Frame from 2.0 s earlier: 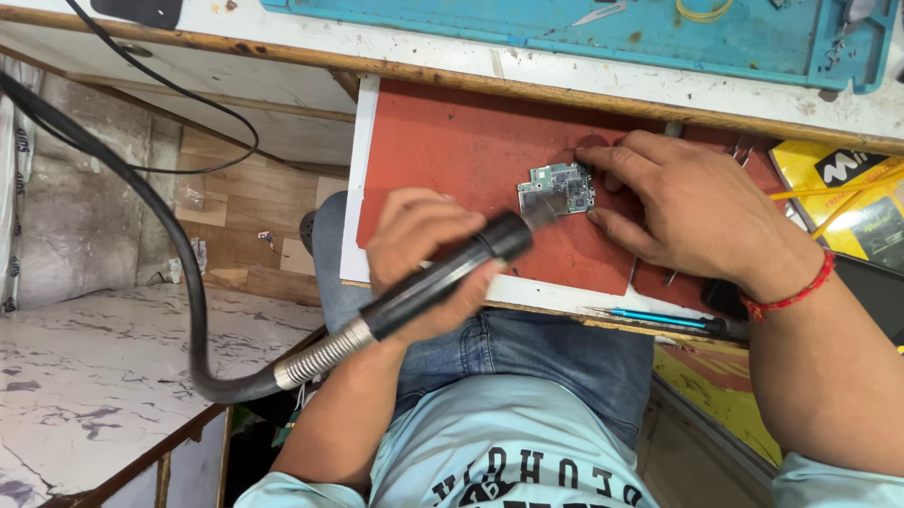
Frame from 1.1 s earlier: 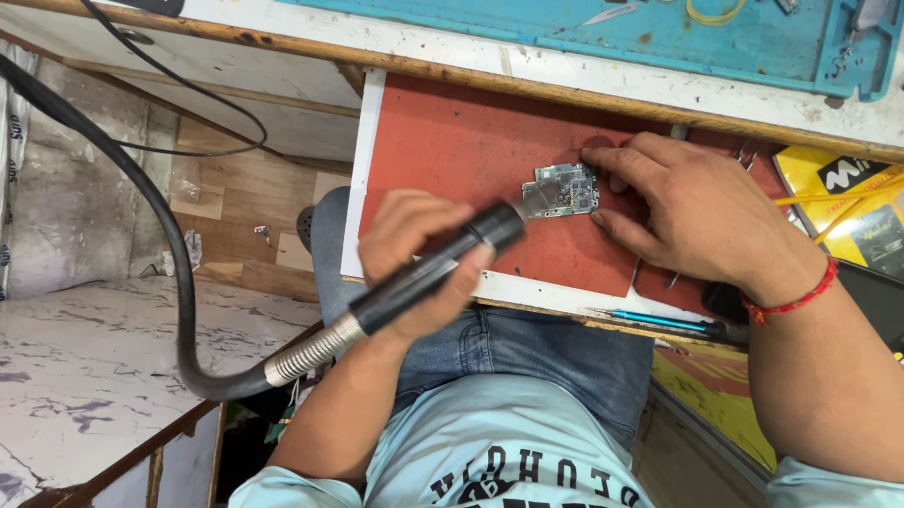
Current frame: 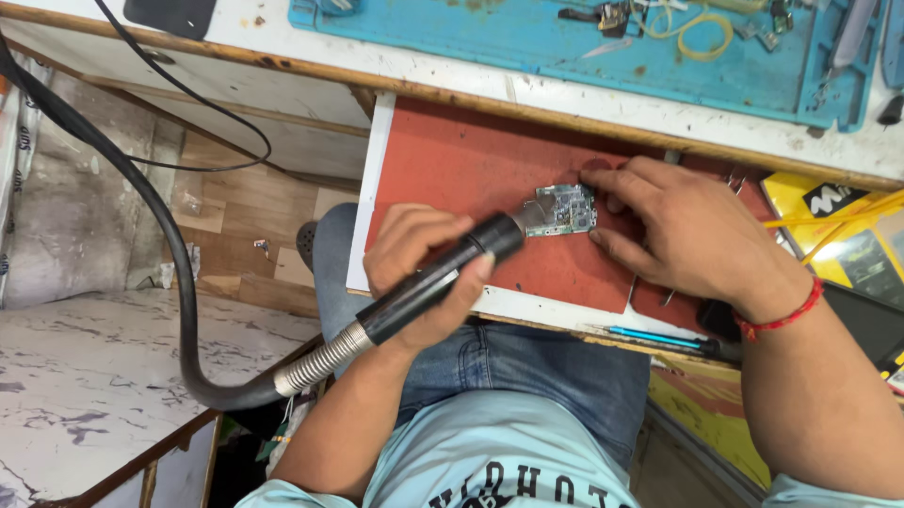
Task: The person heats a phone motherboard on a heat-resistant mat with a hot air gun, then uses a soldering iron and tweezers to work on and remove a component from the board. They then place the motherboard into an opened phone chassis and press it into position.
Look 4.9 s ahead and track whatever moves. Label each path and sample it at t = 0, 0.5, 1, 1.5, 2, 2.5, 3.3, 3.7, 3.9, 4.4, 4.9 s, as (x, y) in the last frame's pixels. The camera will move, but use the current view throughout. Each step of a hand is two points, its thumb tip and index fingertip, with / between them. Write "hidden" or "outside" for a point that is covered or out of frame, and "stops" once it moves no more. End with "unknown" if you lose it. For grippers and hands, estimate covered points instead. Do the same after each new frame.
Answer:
black hot air gun with hose: (429, 285) (432, 283) (426, 285) (445, 294) (435, 300) (437, 297) (428, 278) (451, 303) (443, 293) (445, 282) (433, 280)
left hand: (491, 255)/(464, 223) (490, 253)/(463, 220) (481, 256)/(458, 224) (507, 274)/(481, 233) (491, 273)/(470, 239) (494, 279)/(474, 246) (484, 251)/(454, 215) (503, 281)/(480, 241) (502, 278)/(478, 241) (505, 267)/(479, 226) (493, 261)/(470, 225)

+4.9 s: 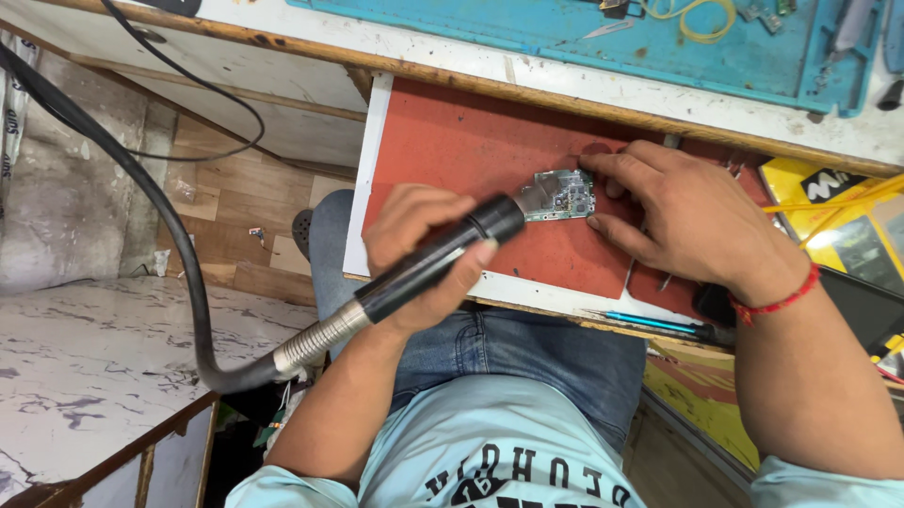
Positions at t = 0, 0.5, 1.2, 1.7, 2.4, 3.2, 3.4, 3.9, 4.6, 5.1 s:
black hot air gun with hose: (431, 265) (432, 261) (424, 245) (425, 245) (417, 252) (426, 252) (435, 264) (450, 276) (442, 278) (438, 272)
left hand: (490, 246)/(468, 210) (486, 254)/(470, 215) (479, 225)/(457, 194) (476, 224)/(455, 194) (472, 233)/(455, 206) (478, 226)/(456, 196) (490, 242)/(469, 209) (507, 269)/(487, 222) (497, 263)/(478, 228) (495, 256)/(475, 219)

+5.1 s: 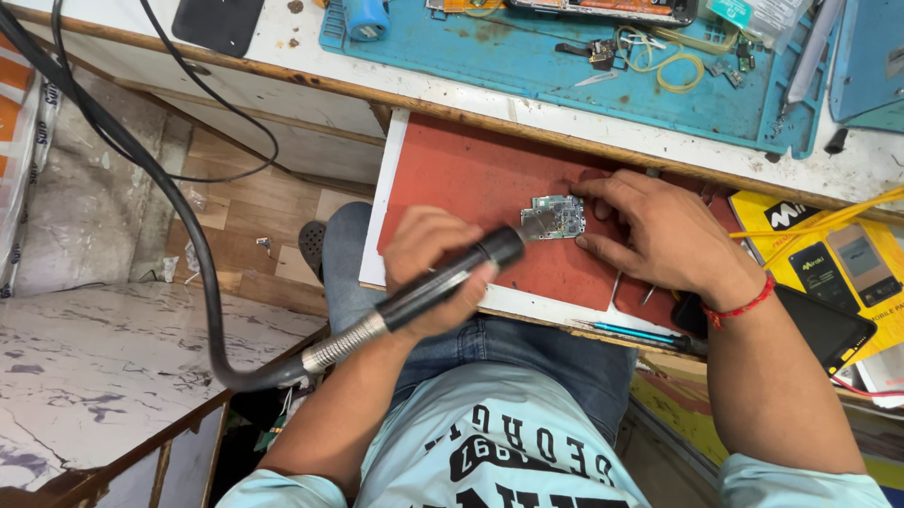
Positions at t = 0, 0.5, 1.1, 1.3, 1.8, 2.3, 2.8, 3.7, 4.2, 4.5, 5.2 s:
black hot air gun with hose: (442, 284) (437, 273) (427, 288) (420, 275) (428, 275) (436, 282) (435, 291) (431, 290) (441, 292) (442, 303) (432, 312)
left hand: (495, 270)/(477, 237) (486, 251)/(464, 223) (481, 277)/(461, 244) (469, 251)/(446, 220) (477, 250)/(454, 220) (487, 264)/(467, 230) (490, 272)/(469, 242) (482, 265)/(461, 239) (490, 267)/(465, 235) (491, 279)/(468, 250) (478, 283)/(459, 260)

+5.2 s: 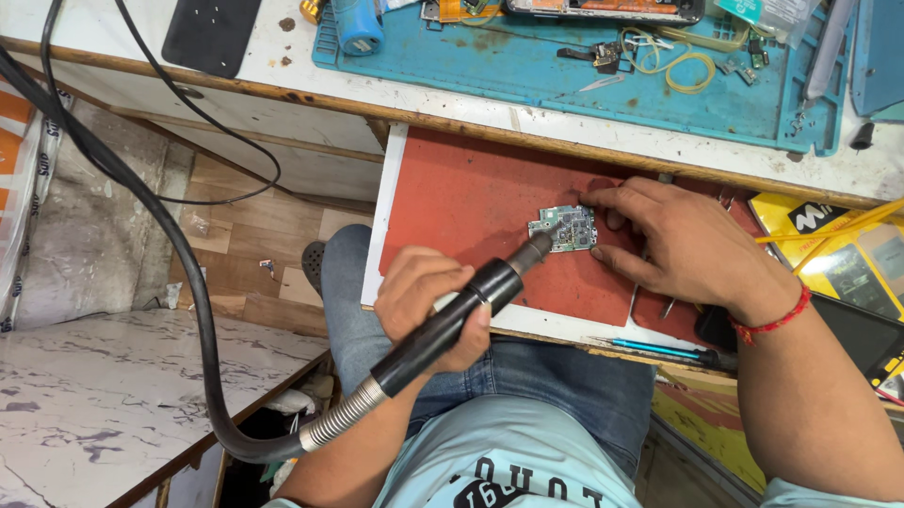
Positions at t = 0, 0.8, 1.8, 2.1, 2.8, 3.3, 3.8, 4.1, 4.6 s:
black hot air gun with hose: (439, 334) (425, 289) (430, 291) (419, 273) (439, 286) (418, 282) (437, 293) (431, 275) (439, 280)
left hand: (487, 302)/(466, 277) (479, 291)/(470, 254) (480, 283)/(470, 247) (476, 264)/(459, 229) (496, 290)/(484, 249) (474, 271)/(456, 240) (491, 295)/(480, 255) (488, 272)/(468, 235) (496, 284)/(481, 243)

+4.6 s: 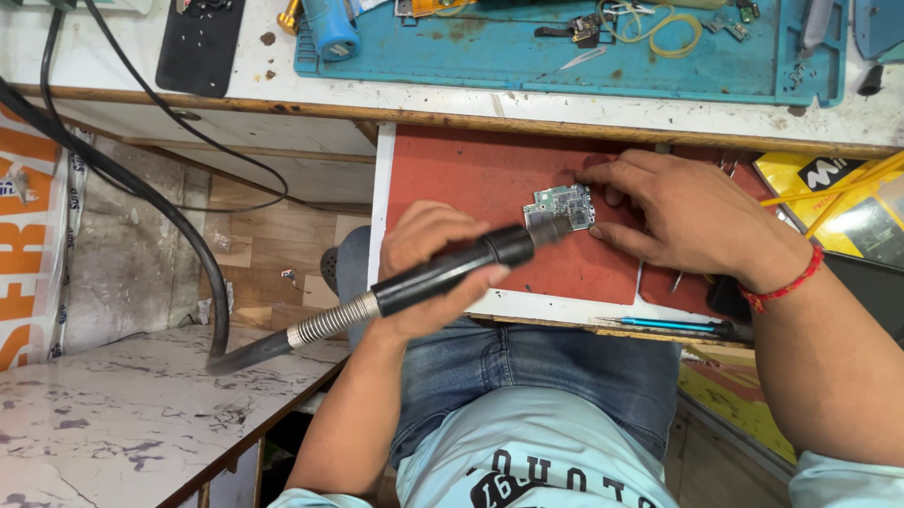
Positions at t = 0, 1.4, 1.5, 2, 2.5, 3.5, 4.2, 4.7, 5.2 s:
black hot air gun with hose: (444, 274) (454, 279) (435, 265) (425, 259) (424, 269) (412, 268) (416, 265) (421, 267) (425, 287)
left hand: (501, 273)/(482, 232) (511, 287)/(493, 240) (496, 258)/(473, 217) (479, 243)/(456, 203) (485, 255)/(466, 226) (466, 244)/(451, 219) (467, 242)/(451, 216) (475, 245)/(454, 218) (480, 274)/(467, 243)

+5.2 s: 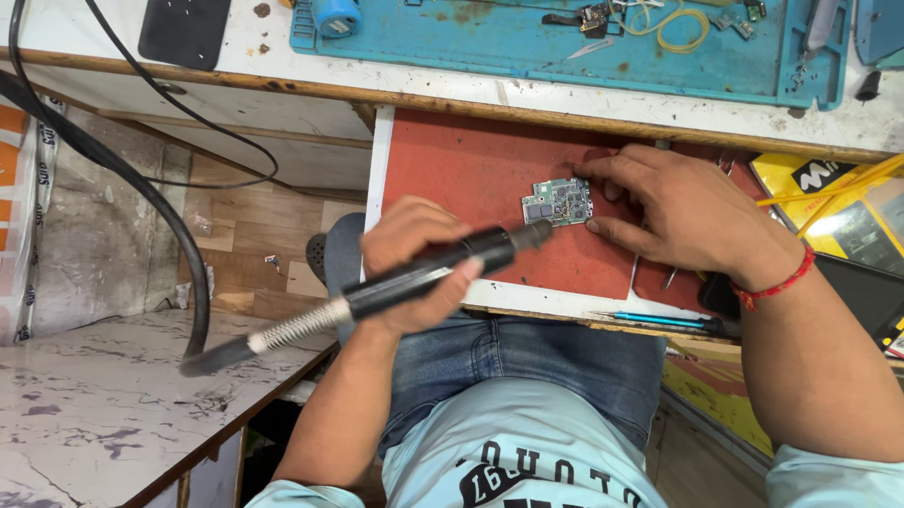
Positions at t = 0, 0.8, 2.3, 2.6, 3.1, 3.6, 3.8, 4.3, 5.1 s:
black hot air gun with hose: (420, 277) (402, 273) (427, 259) (419, 254) (427, 252) (425, 239) (452, 256) (438, 270) (436, 281)
left hand: (476, 265)/(463, 233) (454, 249)/(439, 230) (486, 245)/(460, 210) (473, 231)/(449, 199) (483, 236)/(459, 204) (477, 222)/(457, 198) (500, 255)/(483, 222) (490, 263)/(473, 231) (484, 261)/(468, 230)
right hand: (598, 229)/(580, 168) (600, 229)/(582, 168) (599, 230)/(582, 168) (599, 228)/(583, 168) (600, 225)/(585, 167) (597, 217)/(577, 136) (592, 224)/(571, 144) (586, 231)/(571, 154) (587, 231)/(576, 163)

